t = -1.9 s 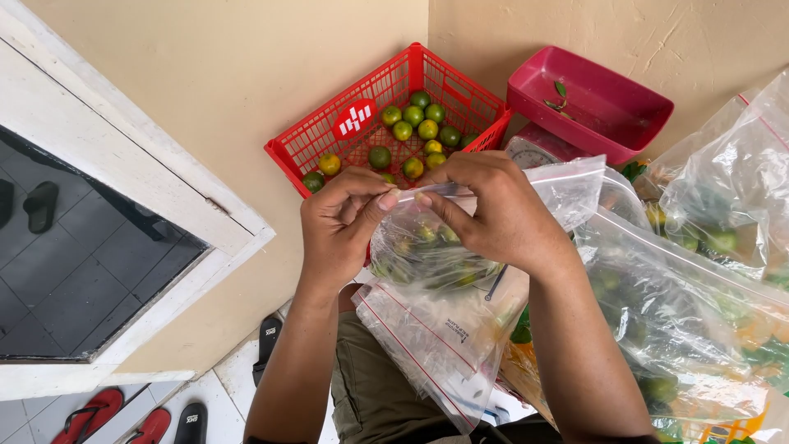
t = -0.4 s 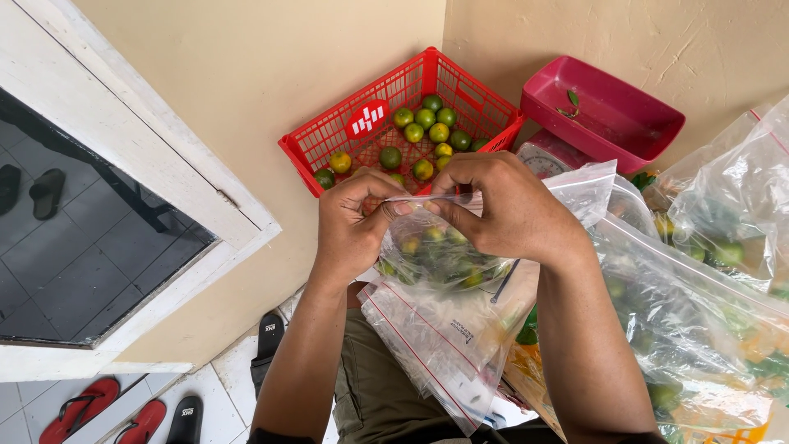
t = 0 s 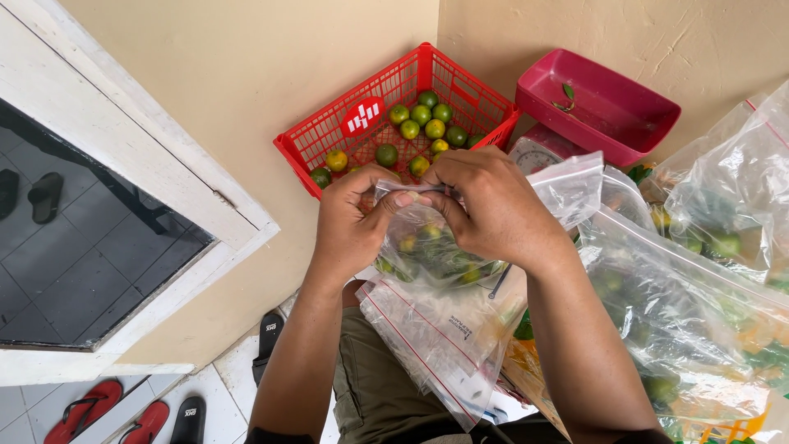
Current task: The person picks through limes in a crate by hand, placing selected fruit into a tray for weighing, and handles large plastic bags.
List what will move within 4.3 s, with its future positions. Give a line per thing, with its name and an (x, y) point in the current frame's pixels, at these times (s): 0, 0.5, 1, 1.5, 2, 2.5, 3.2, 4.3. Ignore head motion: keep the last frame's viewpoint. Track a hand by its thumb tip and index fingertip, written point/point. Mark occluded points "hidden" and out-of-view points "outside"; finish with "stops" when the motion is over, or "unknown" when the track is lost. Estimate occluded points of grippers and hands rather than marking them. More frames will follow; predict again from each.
clear zip bag of limes: (450, 243) (457, 250) (479, 250) (475, 256) (471, 263) (467, 260) (467, 255) (462, 251)
left hand: (407, 190)/(406, 192) (432, 207)/(443, 194) (482, 209)/(489, 188) (504, 200)/(506, 182) (513, 195)/(509, 193) (497, 195)/(497, 193) (481, 196)/(485, 186) (457, 191)/(464, 184)
right hand: (426, 195)/(428, 196) (468, 212)/(464, 203) (523, 204)/(519, 196) (537, 188)/(543, 185) (523, 195)/(530, 191) (516, 199)/(518, 193) (511, 191)/(520, 193) (487, 201)/(489, 192)

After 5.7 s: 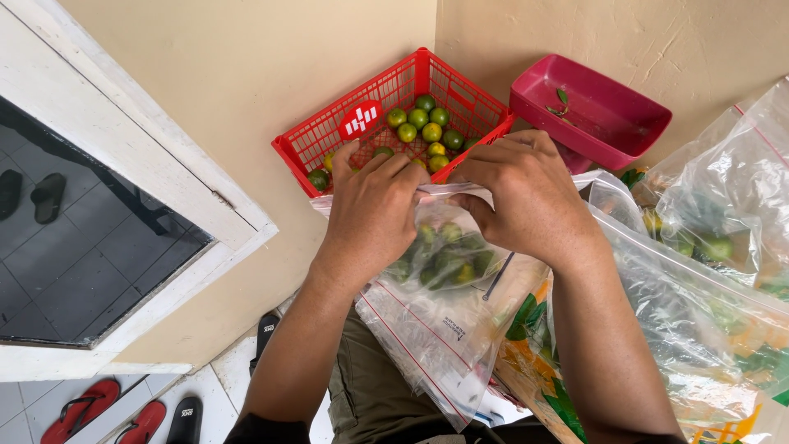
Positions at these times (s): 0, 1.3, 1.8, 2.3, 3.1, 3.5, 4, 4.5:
clear zip bag of limes: (444, 242) (439, 243) (439, 244) (435, 245) (435, 232) (459, 230) (462, 240) (460, 228)
left hand: (415, 197)/(421, 191) (401, 203)/(399, 200) (394, 205)/(393, 197) (396, 209)/(393, 197) (341, 175)/(337, 181) (394, 240)/(352, 205) (425, 265)/(413, 244) (437, 242)/(424, 226)
right hand: (457, 201)/(459, 191) (453, 197)/(455, 201) (446, 198)/(446, 198) (427, 195)/(432, 203) (509, 195)/(503, 181) (556, 207)/(647, 159) (488, 252)/(504, 218) (491, 229)/(509, 239)

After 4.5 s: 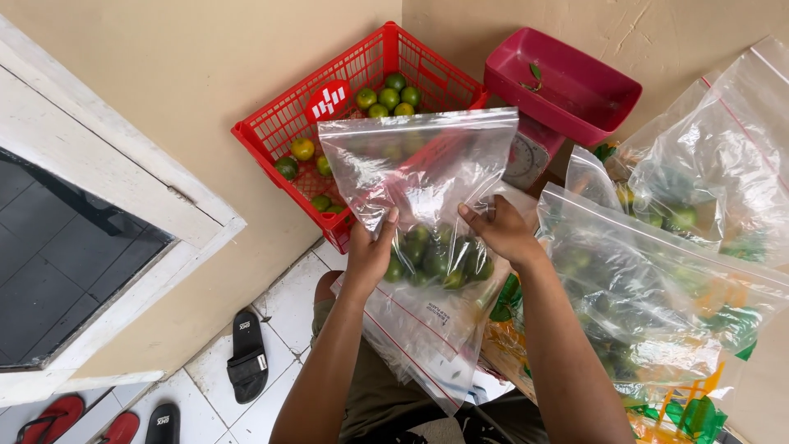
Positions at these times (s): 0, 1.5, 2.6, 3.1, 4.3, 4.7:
clear zip bag of limes: (425, 207) (639, 124) (750, 202) (704, 203) (728, 194) (738, 194)
left hand: (402, 223)/(389, 207) (597, 140)/(597, 151) (707, 162)/(672, 94) (697, 187)/(703, 117) (678, 180)/(664, 128) (645, 181)/(630, 188)
right hand: (456, 207)/(475, 215) (678, 148)/(693, 197) outside (745, 198)/outside outside outside

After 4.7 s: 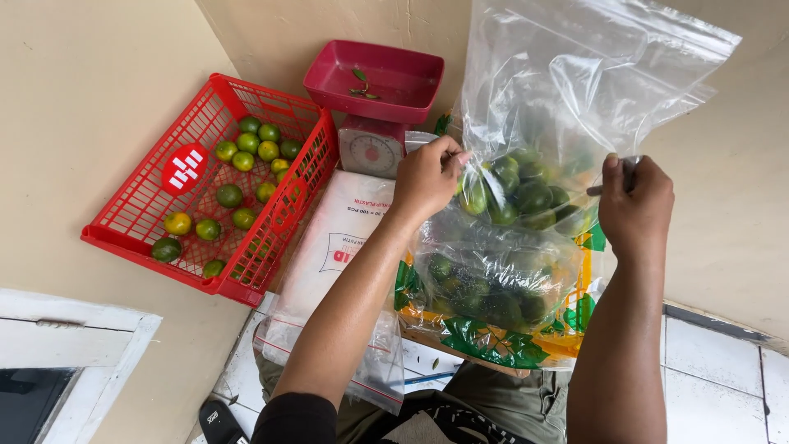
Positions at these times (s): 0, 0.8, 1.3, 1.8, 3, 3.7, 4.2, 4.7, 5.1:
clear zip bag of limes: (549, 136) (489, 202) stops
green lime: (208, 229) (208, 229) (208, 229) hidden (194, 211) (172, 201) (173, 194) stops
green lime: (244, 218) (244, 218) (244, 218) (244, 218) (222, 212) (185, 184) (194, 181) (189, 177) (188, 176)
left hand: (467, 157)/(461, 166) (448, 150)/(447, 153) (313, 158)/(310, 158) (213, 211)/(208, 212) (217, 210)/(197, 205) (157, 194)/(176, 180) (157, 187)/(179, 180) (177, 183)/(170, 172) (190, 185)/(175, 169)
right hand: (613, 157)/(614, 184) (597, 145)/(625, 127) (334, 126)/(333, 122) (222, 208)/(222, 199) (244, 228)/(229, 206) (200, 190)/(189, 167) (201, 181)/(204, 165) (199, 175)/(202, 159) (201, 175)/(209, 155)

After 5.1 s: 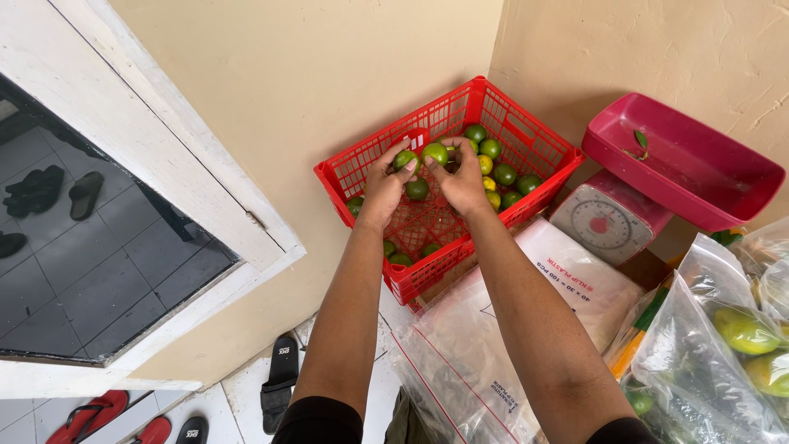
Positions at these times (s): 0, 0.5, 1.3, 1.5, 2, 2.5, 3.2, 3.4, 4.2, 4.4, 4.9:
green lime: (406, 162) (398, 168) (398, 171) (410, 170) (418, 164) (555, 93) (623, 123) (622, 121) (635, 129) (638, 131) (648, 137)
green lime: (434, 155) (434, 198) (438, 214) stops
left hand: (416, 160)/(411, 141) (395, 156)/(401, 147) (393, 160)/(400, 154) (402, 165)/(411, 151) (408, 164)/(414, 151) (530, 107)/(532, 82) (608, 144)/(611, 133) (602, 150)/(604, 138) (560, 137)/(577, 117) (502, 141)/(514, 123) (427, 212)/(433, 200)
right hand: (428, 156)/(441, 141) (427, 201)/(438, 187) (427, 178)/(418, 173) (414, 167)/(416, 160) (413, 163)/(418, 150) (543, 95)/(557, 92) (608, 133)/(620, 125) (610, 129)/(618, 121) (631, 129)/(624, 113) (613, 112)/(604, 99) (457, 189)/(446, 175)

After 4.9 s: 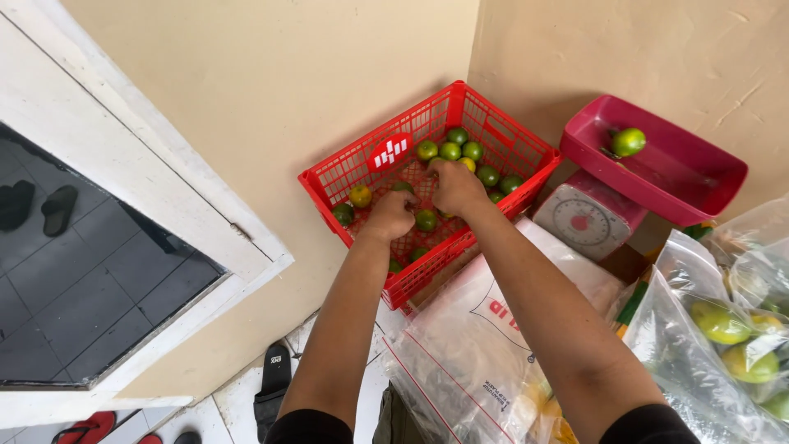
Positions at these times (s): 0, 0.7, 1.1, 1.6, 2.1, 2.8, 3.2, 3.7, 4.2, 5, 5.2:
green lime: (427, 220) (414, 225) (392, 190) (400, 167) (390, 161) (390, 167) (392, 168) (395, 206) (426, 210) (426, 210) hidden
yellow-green lime: hidden hidden (411, 183) (424, 170) (415, 164) (416, 167) (416, 170) (413, 168) (411, 169) (474, 128) (555, 89)
left hand: (411, 214)/(417, 201) (420, 236)/(410, 212) (393, 186)/(390, 181) (389, 160)/(401, 146) (392, 156)/(392, 143) (390, 159)/(395, 149) (384, 157)/(397, 150) (392, 197)/(400, 196) (397, 181)/(402, 183) (447, 133)/(449, 132) (497, 103)/(501, 94)
right hand: (439, 190)/(428, 176) (442, 233)/(438, 224) (407, 179)/(409, 171) (429, 147)/(420, 158) (410, 163)/(412, 160) (403, 183)/(406, 157) (411, 163)/(403, 158) (406, 180)/(408, 157) (407, 178)/(412, 156) (452, 141)/(461, 121) (511, 108)/(521, 91)

